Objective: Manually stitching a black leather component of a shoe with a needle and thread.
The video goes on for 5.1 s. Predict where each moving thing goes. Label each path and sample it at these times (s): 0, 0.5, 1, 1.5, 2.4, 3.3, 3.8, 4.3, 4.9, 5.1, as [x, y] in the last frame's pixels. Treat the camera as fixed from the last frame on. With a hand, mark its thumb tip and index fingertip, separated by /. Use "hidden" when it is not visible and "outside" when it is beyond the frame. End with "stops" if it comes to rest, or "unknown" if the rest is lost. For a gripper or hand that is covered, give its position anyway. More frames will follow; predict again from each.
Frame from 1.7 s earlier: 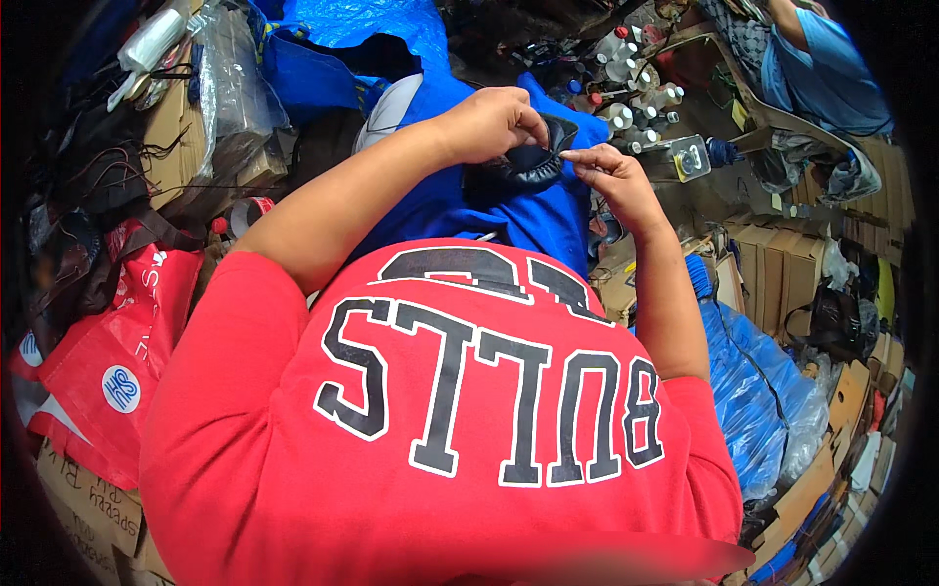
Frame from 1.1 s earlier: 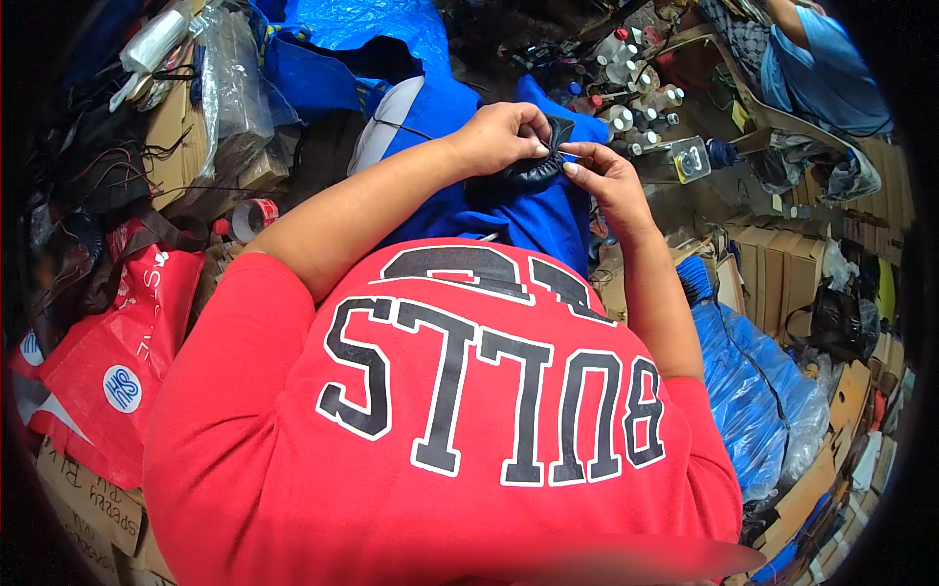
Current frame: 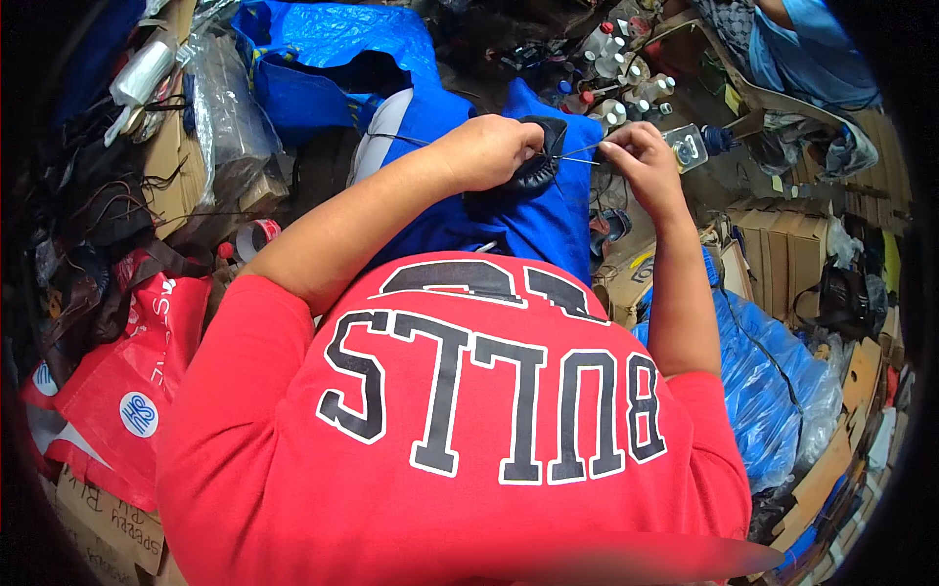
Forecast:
black leather shoe upper: [534, 161] [526, 160] [510, 155] [510, 155] [510, 155] [510, 155] [513, 156] [513, 158] stops
sewing needle with black thread: [578, 160] [608, 144] [638, 129] [575, 170] [559, 158] [648, 181] [564, 141] [557, 145] [553, 151] [550, 153]
sewing needle with black thread: hidden hidden [470, 112] [502, 155] [475, 134] [387, 118] [542, 111] [555, 123] hidden hidden
left hand: [527, 153]/[530, 148] [518, 157]/[521, 150] [454, 113]/[448, 115] [491, 161]/[483, 157] [461, 132]/[458, 112] [376, 119]/[373, 121] [542, 138]/[544, 110] [551, 143]/[548, 134] [543, 149]/[557, 144] [539, 152]/[559, 149]
right hand: [608, 145]/[611, 144] [571, 164]/[569, 160] [647, 142]/[639, 135] [615, 161]/[601, 167] [566, 171]/[564, 171] [663, 176]/[652, 181] [586, 149]/[580, 140] [580, 146]/[573, 138] [570, 167]/[563, 154] [574, 171]/[563, 156]

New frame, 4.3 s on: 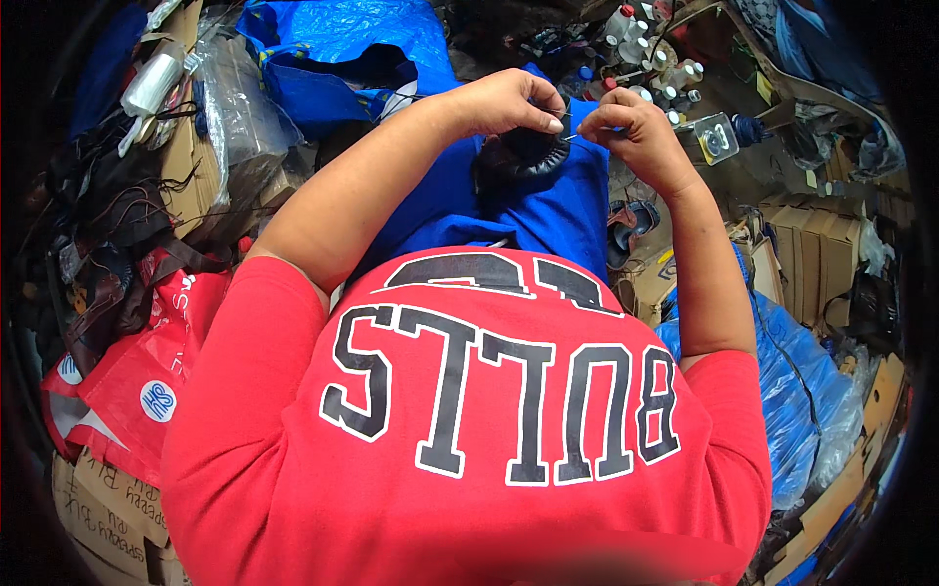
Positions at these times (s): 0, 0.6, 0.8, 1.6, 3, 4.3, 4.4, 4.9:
black leather shoe upper: [525, 151] [527, 156] [528, 157] [525, 155] [508, 129] [515, 157] [519, 161] [526, 147]
left hand: [564, 134]/[561, 125] [555, 140]/[573, 135] [551, 144]/[574, 140] [554, 129]/[571, 115] [435, 37]/[428, 74] [561, 136]/[559, 110] [567, 144]/[557, 124] [558, 126]/[562, 125]
right hand: [596, 136]/[588, 128] [586, 159]/[577, 146] [590, 164]/[577, 148] [576, 154]/[574, 145] [644, 133]/[639, 157] [558, 149]/[577, 167] [566, 160]/[584, 172] [608, 163]/[599, 147]

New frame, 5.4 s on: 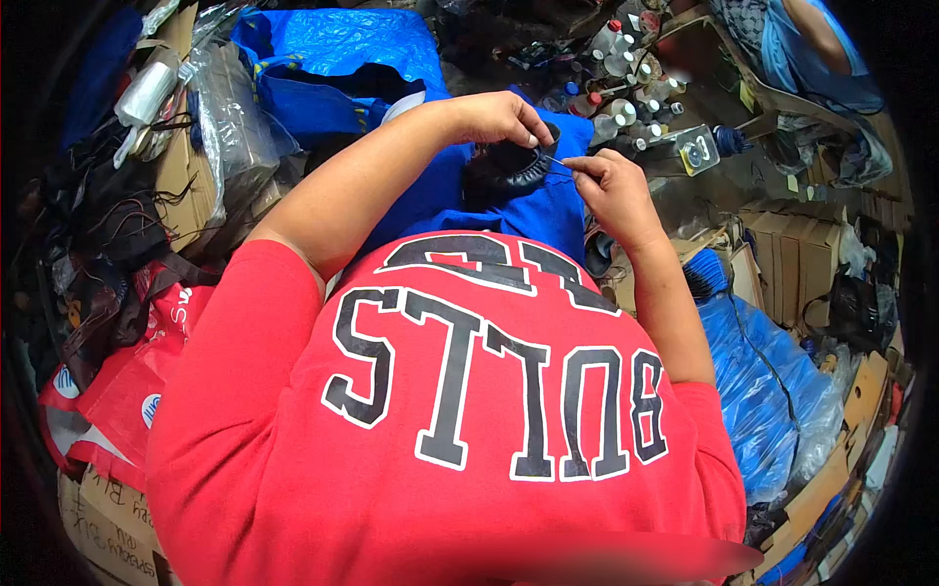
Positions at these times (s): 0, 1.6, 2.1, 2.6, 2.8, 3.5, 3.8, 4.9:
left hand: [534, 149]/[550, 146] [504, 149]/[514, 141] [506, 148]/[522, 141] [508, 150]/[522, 144] [513, 148]/[528, 143] [504, 149]/[520, 144] [513, 156]/[524, 149] [502, 148]/[511, 141]
right hand: [580, 175]/[569, 160] [564, 184]/[551, 161] [572, 165]/[554, 155] [571, 167]/[553, 155] [569, 170]/[552, 156] stops

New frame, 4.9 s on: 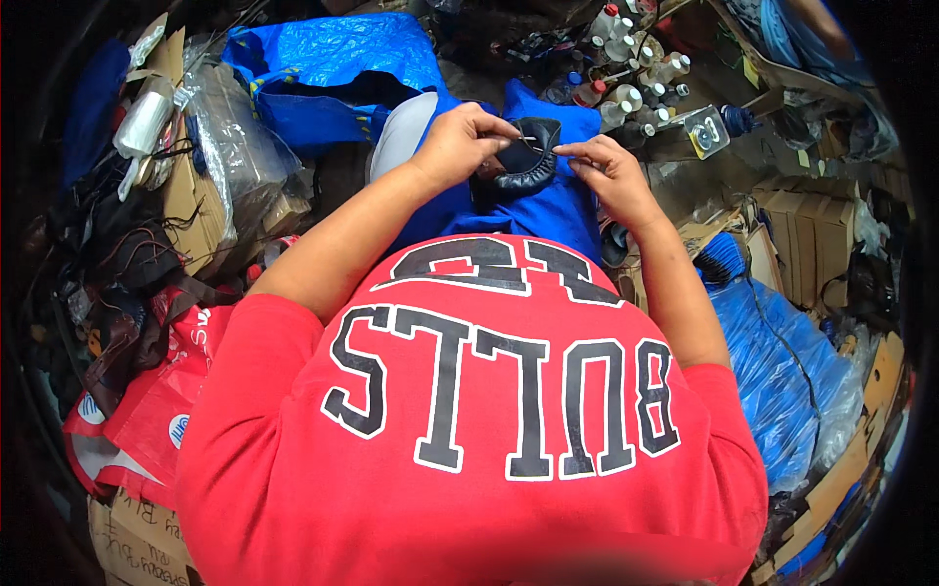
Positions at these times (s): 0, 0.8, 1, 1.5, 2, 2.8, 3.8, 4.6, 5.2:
sewing needle with black thread: [552, 149] [548, 150] [548, 151] [545, 152] [550, 149] [571, 147] [589, 98] [543, 162] hidden
sewing needle with black thread: [530, 144] [533, 150] [533, 151] [533, 151] hidden hidden [465, 92] [470, 164] [451, 148]
left hand: [509, 148]/[518, 140] [512, 153]/[522, 146] [512, 155]/[523, 146] [514, 152]/[530, 144] [530, 156]/[532, 146] [520, 148]/[522, 144] [453, 89]/[449, 92] [447, 162]/[440, 153] [322, 115]/[326, 82]
right hand: [573, 167]/[560, 151] [572, 157]/[557, 150] [573, 159]/[558, 151] [570, 173]/[553, 157] [558, 157]/[552, 147] [595, 166]/[598, 169] [605, 95]/[593, 94] [572, 167]/[564, 163] [687, 214]/[696, 182]

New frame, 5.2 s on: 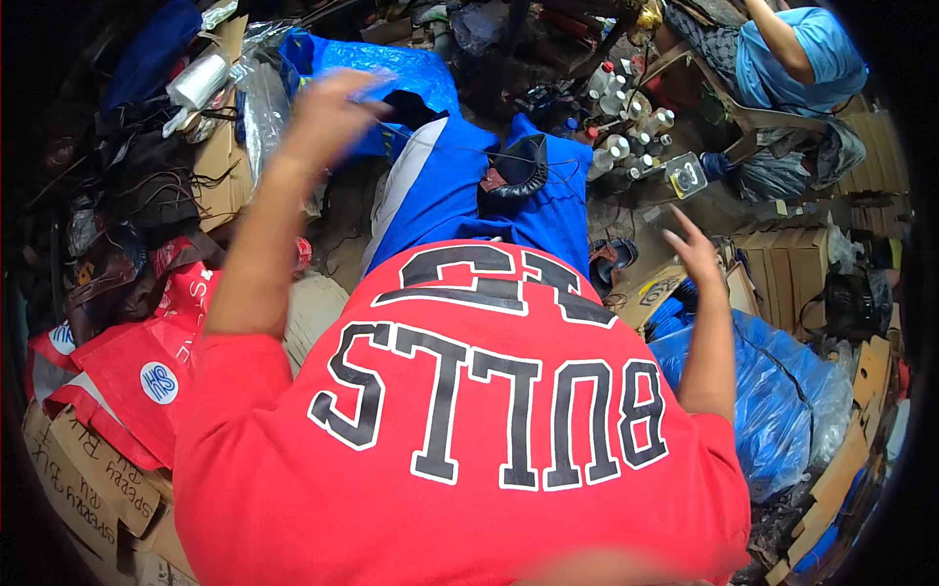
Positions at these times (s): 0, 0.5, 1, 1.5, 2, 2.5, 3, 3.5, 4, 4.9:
sewing needle with black thread: hidden hidden [561, 174] [557, 166] [553, 158] [556, 168] [575, 161] [592, 155] [608, 151] hidden
sewing needle with black thread: [468, 157] [456, 152] [512, 158] hidden hidden hidden hidden [537, 145] hidden hidden
left hand: [368, 106]/[377, 80] [453, 145]/[435, 159] [499, 151]/[476, 158] [432, 113]/[429, 96] [543, 155]/[537, 151] [545, 162]/[549, 161] [540, 172]/[554, 169] [541, 156]/[538, 142] [525, 114]/[526, 129] [515, 205]/[519, 182]
right hand: [669, 239]/[676, 212] [615, 186]/[625, 203] [566, 175]/[579, 192] [628, 185]/[622, 178] [569, 161]/[563, 153] [563, 177]/[562, 167] [570, 173]/[565, 176] [559, 172]/[555, 171] [617, 140]/[600, 144] [541, 156]/[552, 139]

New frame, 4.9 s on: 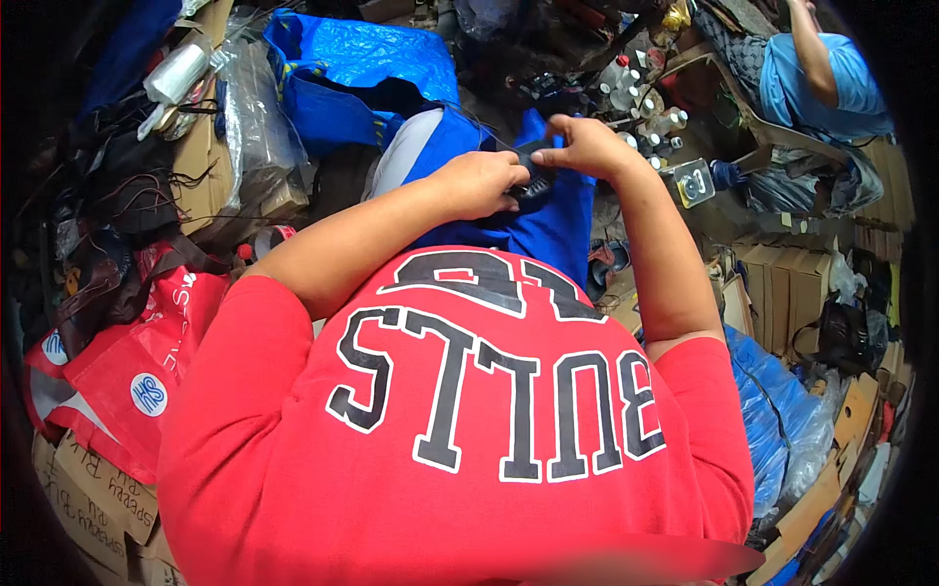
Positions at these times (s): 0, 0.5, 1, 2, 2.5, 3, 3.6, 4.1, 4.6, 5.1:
black leather shoe upper: [530, 176] [517, 182] [516, 182] [519, 186] [518, 187] [515, 188] [512, 188] [523, 183] stops
sewing needle with black thread: hidden hidden [608, 198] [553, 180] stops
sewing needle with black thread: hidden hidden hidden hidden hidden hidden hidden [521, 181] [536, 175] [539, 176]
left hand: [508, 209]/[513, 185] [527, 182]/[529, 161] [552, 174]/[550, 164] [545, 173]/[557, 172] [545, 177]/[555, 175] [544, 173]/[553, 167] [541, 174]/[553, 169] [497, 176]/[513, 169] [510, 176]/[525, 168] [514, 177]/[528, 171]
right hand: [539, 159]/[553, 139] [553, 161]/[565, 164] [601, 223]/[603, 231] [567, 196]/[565, 185] [571, 199]/[562, 186] [570, 191]/[560, 178] [558, 194]/[553, 182] [556, 207]/[550, 186] [570, 187]/[558, 179] [570, 186]/[557, 179]

